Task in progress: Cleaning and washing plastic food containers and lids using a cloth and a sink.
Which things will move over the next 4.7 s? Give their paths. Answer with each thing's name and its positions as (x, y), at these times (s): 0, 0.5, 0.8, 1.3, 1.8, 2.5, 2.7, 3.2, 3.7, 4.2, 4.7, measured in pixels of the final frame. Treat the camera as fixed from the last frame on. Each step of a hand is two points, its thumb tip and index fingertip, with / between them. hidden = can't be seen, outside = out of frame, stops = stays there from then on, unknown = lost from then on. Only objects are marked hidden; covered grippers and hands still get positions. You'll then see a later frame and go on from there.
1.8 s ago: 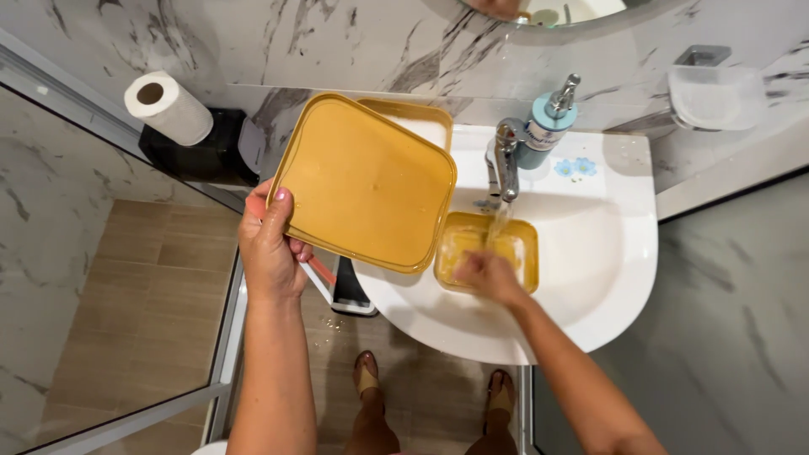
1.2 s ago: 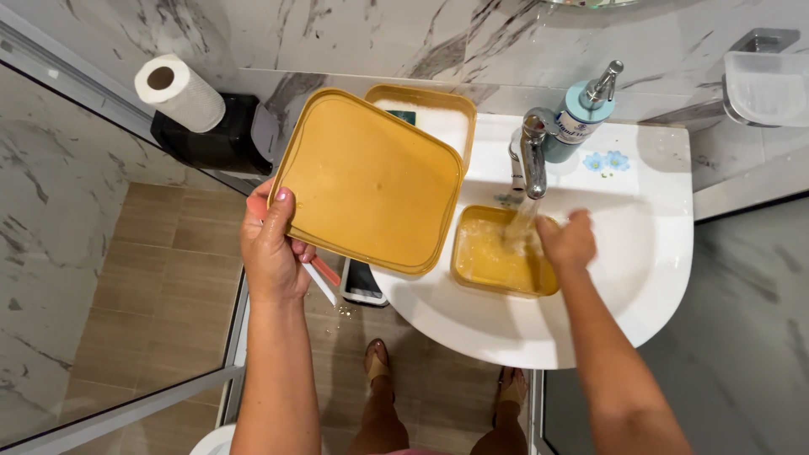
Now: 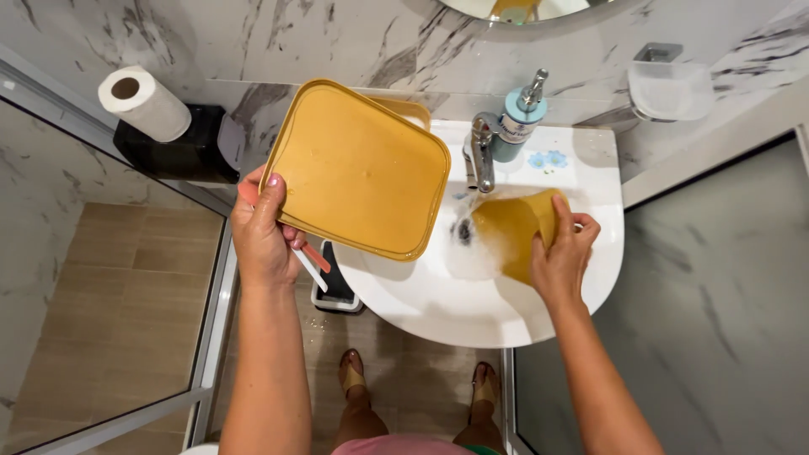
yellow plastic lid: (359, 169) (346, 168) (344, 172) (352, 170) (354, 174) (354, 171) (354, 171) (351, 173) (350, 186) (348, 177) (339, 173)
yellow plastic food container: (518, 235) (506, 242) (475, 239) (472, 231) (482, 237) (490, 244) (502, 235) (485, 245) (458, 227) (472, 233) (462, 242)
white and orange plastic utensils: (312, 264) (302, 265) (302, 269) (305, 261) (307, 264) (307, 261) (307, 260) (303, 262) (301, 276) (300, 267) (294, 266)
left hand: (270, 175)/(281, 164) (256, 175)/(269, 167) (251, 183)/(262, 175) (263, 179)/(274, 171) (267, 180)/(280, 172) (264, 175)/(278, 168) (266, 173)/(281, 162) (262, 174)/(277, 164) (259, 189)/(271, 182) (257, 181)/(269, 174) (247, 179)/(263, 168)
right hand: (542, 239)/(561, 198) (546, 229)/(565, 211) (515, 228)/(518, 237) (511, 191)/(506, 196) (514, 240)/(528, 237) (532, 244)/(536, 228) (533, 243)/(551, 200) (522, 240)/(538, 218) (474, 200)/(480, 186) (514, 223)/(515, 221) (512, 231)/(497, 243)

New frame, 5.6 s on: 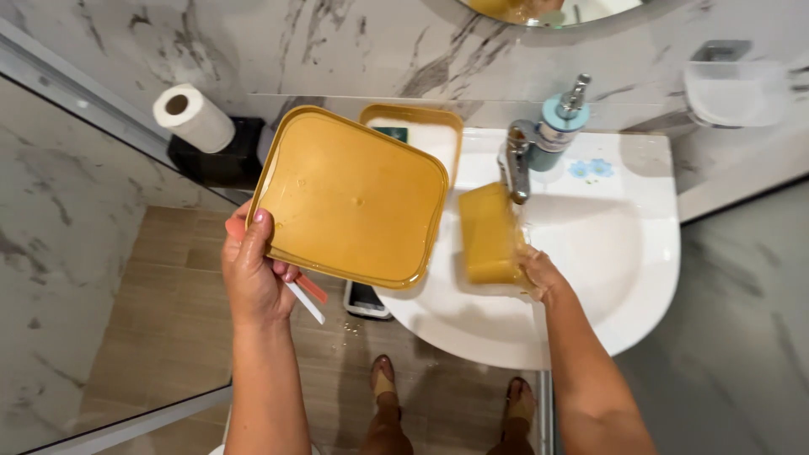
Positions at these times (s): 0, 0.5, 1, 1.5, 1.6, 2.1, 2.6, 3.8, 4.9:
yellow plastic lid: (350, 197) (339, 205) (343, 202) (335, 204) (334, 207) (325, 214) (390, 255) (422, 266) (284, 197)
yellow plastic food container: (492, 235) (478, 243) (494, 247) (459, 256) (460, 248) (472, 245) (551, 275) (492, 269) (597, 217)
white and orange plastic utensils: (307, 296) (301, 303) (298, 295) (293, 302) (293, 305) (284, 312) (327, 317) (397, 354) (216, 313)
chrome faucet handle: (520, 138) (520, 138) (520, 138) (520, 138) (520, 138) (520, 138) (520, 138) (549, 191) (485, 209)
left hand: (257, 211)/(270, 202) (246, 222)/(262, 206) (247, 212)/(263, 202) (241, 219)/(256, 206) (238, 224)/(253, 212) (229, 230)/(246, 219) (321, 233)/(331, 229) (373, 262)/(390, 272) (183, 225)/(183, 233)
right hand: (511, 250)/(503, 245) (503, 246)/(503, 242) (536, 257)/(538, 229) (495, 232)/(494, 243) (498, 222)/(487, 238) (521, 209)/(499, 212) (552, 266)/(590, 253) (549, 204)/(544, 173) (673, 282)/(659, 243)

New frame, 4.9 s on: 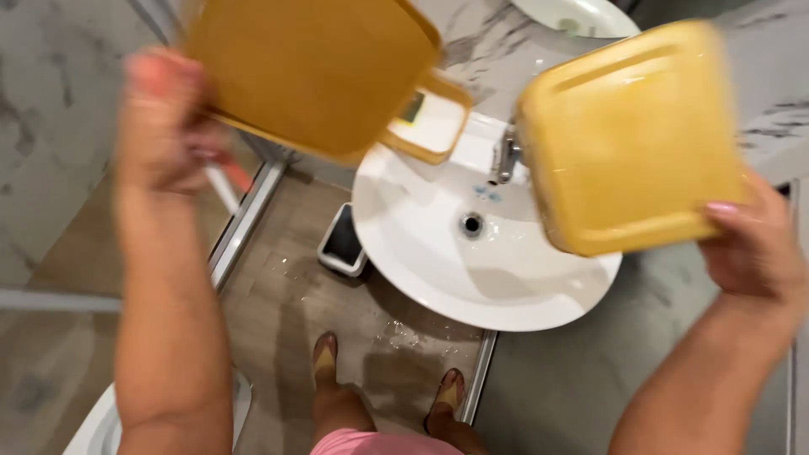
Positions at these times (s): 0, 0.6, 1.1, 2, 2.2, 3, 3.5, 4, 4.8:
yellow plastic lid: (310, 66) (213, 100) (444, 266) outside outside outside outside hidden hidden
yellow plastic food container: (628, 139) (603, 169) (483, 352) outside outside outside outside hidden hidden
white and orange plastic utensils: (225, 179) (157, 106) (381, 208) outside outside outside outside hidden hidden
left hand: (200, 71)/(197, 83) (170, 101)/(168, 101) (403, 218)/(405, 217) outside outside outside unknown
right hand: (693, 205)/(685, 171) (626, 217)/(643, 206) (471, 400)/(534, 376) outside outside outside outside unknown

